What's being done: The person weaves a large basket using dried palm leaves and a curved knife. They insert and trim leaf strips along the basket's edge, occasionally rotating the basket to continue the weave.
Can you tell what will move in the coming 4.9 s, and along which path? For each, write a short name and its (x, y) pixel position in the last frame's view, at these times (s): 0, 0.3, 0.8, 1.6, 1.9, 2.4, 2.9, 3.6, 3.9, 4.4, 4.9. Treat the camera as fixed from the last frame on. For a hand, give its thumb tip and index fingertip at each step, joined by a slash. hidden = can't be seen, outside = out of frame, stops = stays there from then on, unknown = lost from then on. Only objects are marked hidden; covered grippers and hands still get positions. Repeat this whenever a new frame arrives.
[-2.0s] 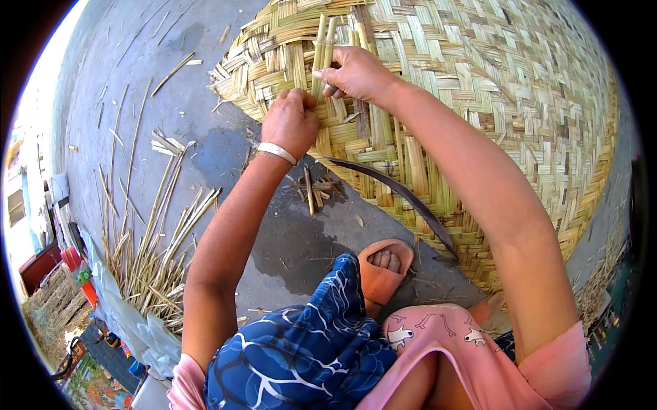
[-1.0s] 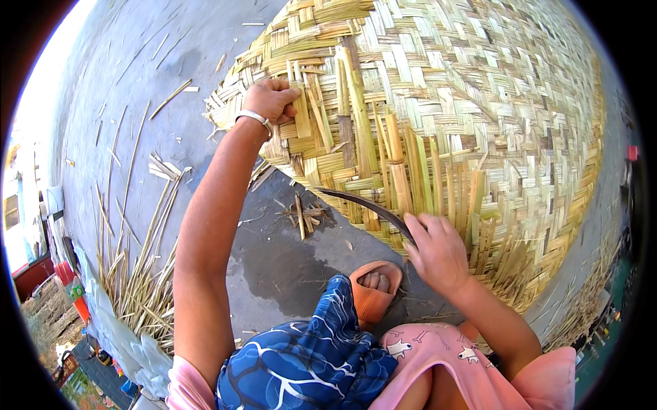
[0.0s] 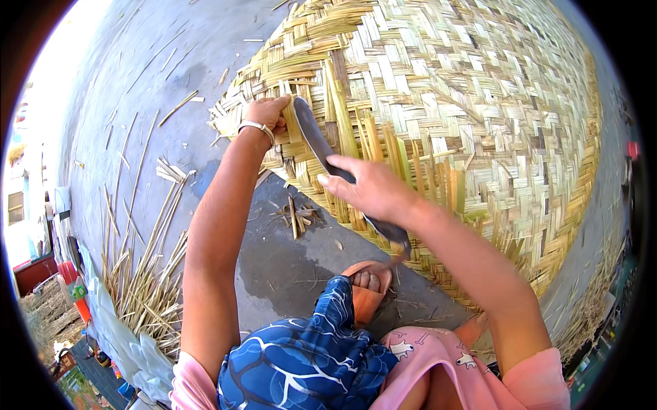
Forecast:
curved dark metal knife: (339, 169) (325, 138) (323, 130) (352, 169) (364, 179) (364, 187) (369, 190) (367, 163) (366, 162) (363, 156) (362, 157)
left hand: (289, 94)/(286, 107) (290, 98)/(287, 107) (301, 99)/(278, 99) (310, 81)/(303, 79) (302, 84)/(298, 89) (319, 125)/(314, 126) (307, 130)/(309, 130) (298, 121)/(296, 112) (294, 120)/(289, 111) stops
right hand: (333, 180)/(337, 155) (322, 152)/(324, 133) (324, 145)/(331, 141) (356, 182)/(356, 162) (374, 194)/(377, 181) (379, 211)/(377, 186) (376, 210)/(372, 186) (387, 186)/(371, 164) (387, 185)/(367, 160) (384, 179)/(361, 155) (383, 181)/(363, 151)

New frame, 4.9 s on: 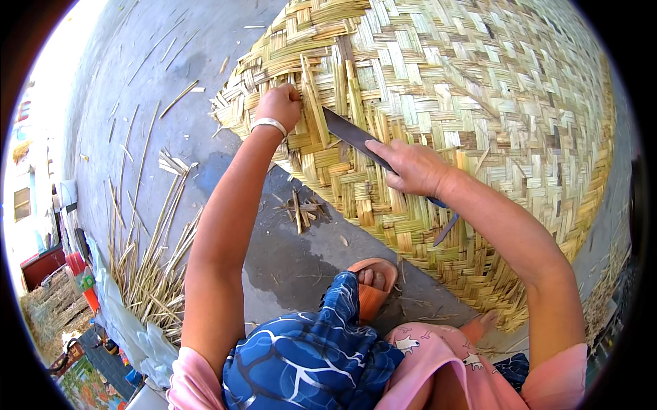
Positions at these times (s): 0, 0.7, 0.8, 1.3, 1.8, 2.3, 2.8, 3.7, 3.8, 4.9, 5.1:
curved dark metal knife: (372, 148) (372, 148) (370, 148) (377, 171) (360, 158) (343, 131) (340, 127) (341, 129) (340, 128) stops
left hand: (298, 103)/(293, 99) (299, 100)/(295, 96) (291, 101)/(288, 97) (294, 95)/(293, 94) (310, 97)/(309, 102) (313, 93)/(316, 104) (317, 109)/(314, 118) (319, 99)/(314, 117) (317, 96)/(313, 116) (325, 99)/(316, 110) (326, 104)/(313, 113)
right hand: (393, 175)/(373, 143) (393, 175)/(372, 142) (393, 174)/(372, 143) (382, 194)/(383, 174) (358, 174)/(358, 150) (346, 150)/(347, 138) (342, 152)/(347, 139) (345, 153)/(347, 133) (344, 152)/(346, 133) (339, 158)/(343, 138) (338, 158)/(340, 139)

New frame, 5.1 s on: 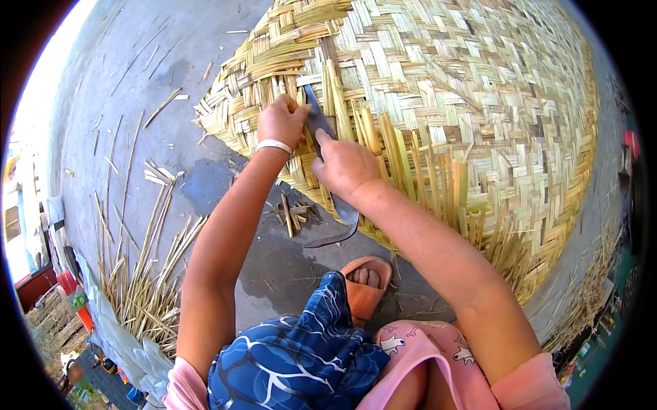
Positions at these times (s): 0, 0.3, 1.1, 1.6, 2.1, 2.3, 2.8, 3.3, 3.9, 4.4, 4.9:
curved dark metal knife: (320, 131) (325, 123) (372, 208) (392, 241) (392, 184) (385, 168) (376, 134) (379, 125) (376, 120) (382, 124) (372, 112)
left hand: (309, 106)/(297, 115) (306, 101)/(297, 112) (304, 102)/(290, 111) (321, 104)/(321, 105) (297, 63)/(299, 49) (301, 70)/(323, 67) (304, 72)/(310, 65) (324, 80)/(322, 71) (322, 87)/(315, 87) (299, 150)/(310, 141) (296, 69)/(305, 68)
right hand: (325, 158)/(326, 140) (331, 148)/(330, 136) (380, 239)/(376, 202) (407, 280)/(384, 230) (423, 218)/(399, 188) (415, 190)/(392, 167) (396, 158)/(383, 134) (398, 149)/(387, 125) (388, 137)/(378, 117) (403, 145)/(388, 126) (390, 131)/(377, 113)

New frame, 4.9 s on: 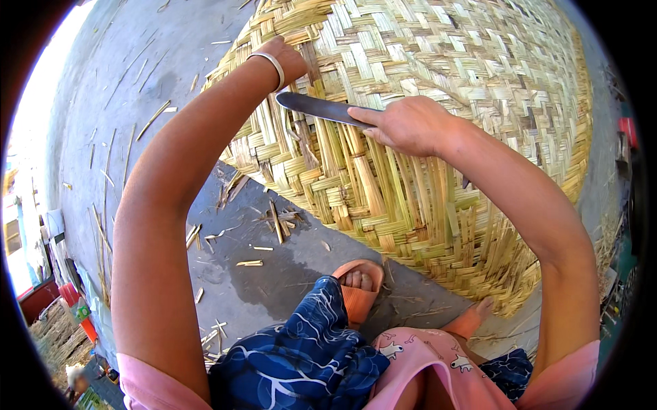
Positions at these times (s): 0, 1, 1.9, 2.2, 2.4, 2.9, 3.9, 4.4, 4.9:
curved dark metal knife: (353, 116) (345, 116) (353, 181) (345, 170) (340, 162) (322, 152) (422, 225) (373, 225) (359, 182)
left hand: (279, 77)/(288, 75) (327, 249)/(340, 239) (311, 127)/(300, 120) (298, 125)/(294, 131) (295, 119)/(296, 127) (298, 120)/(290, 135) (307, 115)/(306, 116) (315, 146)/(316, 149) (300, 129)/(304, 137)
right hand: (372, 133)/(359, 116) (362, 134)/(351, 116) (357, 203)/(346, 179) (345, 189)/(339, 163) (344, 183)/(339, 165) (326, 178)/(324, 153) (437, 273)/(423, 226) (390, 262)/(366, 212) (362, 200)/(357, 175)

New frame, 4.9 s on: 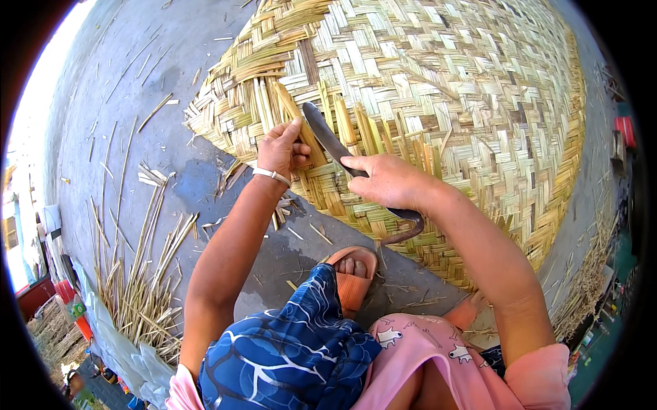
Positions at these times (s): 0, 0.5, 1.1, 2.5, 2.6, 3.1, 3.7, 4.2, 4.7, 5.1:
curved dark metal knife: (352, 167) (338, 156) (343, 159) (356, 176) (352, 167) (345, 154) (388, 253) (379, 223) (369, 217) (374, 201)
left hand: (298, 119)/(301, 128) (306, 122)/(306, 130) (317, 129)/(292, 131) (307, 117)/(310, 129) (309, 118)/(312, 131) (325, 121)/(315, 132) (330, 133)/(328, 123) (343, 152)/(334, 154) (340, 153)/(340, 157) (338, 152)/(337, 163)
right hand: (355, 183)/(350, 162) (346, 181)/(343, 160) (354, 192)/(350, 166) (364, 207)/(361, 183) (358, 198)/(354, 169) (350, 178)/(349, 156) (416, 296)/(391, 255) (396, 257)/(370, 219) (391, 250)/(363, 213) (387, 229)/(371, 199)

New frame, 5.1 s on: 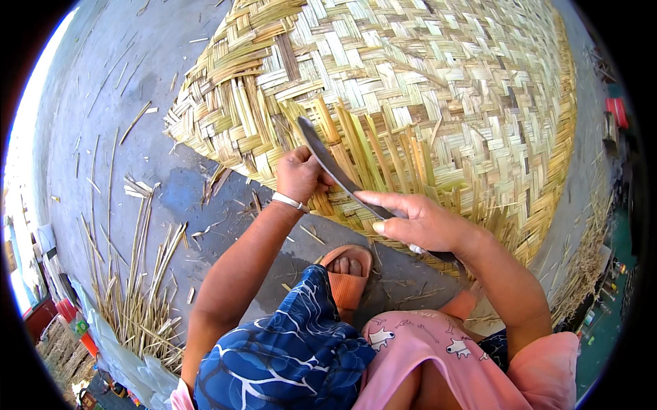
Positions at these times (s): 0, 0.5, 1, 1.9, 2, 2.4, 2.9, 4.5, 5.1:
curved dark metal knife: (364, 200) (370, 185) (357, 174) (416, 231) (431, 232) (396, 212) (377, 184) (444, 216) (409, 206)
left hand: (324, 149)/(324, 161) (321, 146)/(323, 153) (319, 136)/(324, 150) (325, 146)/(304, 154) (318, 138)/(308, 142) (340, 152)/(336, 160) (331, 145)/(332, 158) (359, 146)/(360, 145) (356, 160)/(355, 168)
right hand: (380, 229)/(361, 197) (383, 211)/(374, 186) (366, 202)/(362, 175) (428, 265)/(417, 232) (446, 267)/(431, 233) (405, 237)/(386, 208) (391, 213)/(383, 188) (469, 260)/(442, 218) (417, 229)/(402, 204)

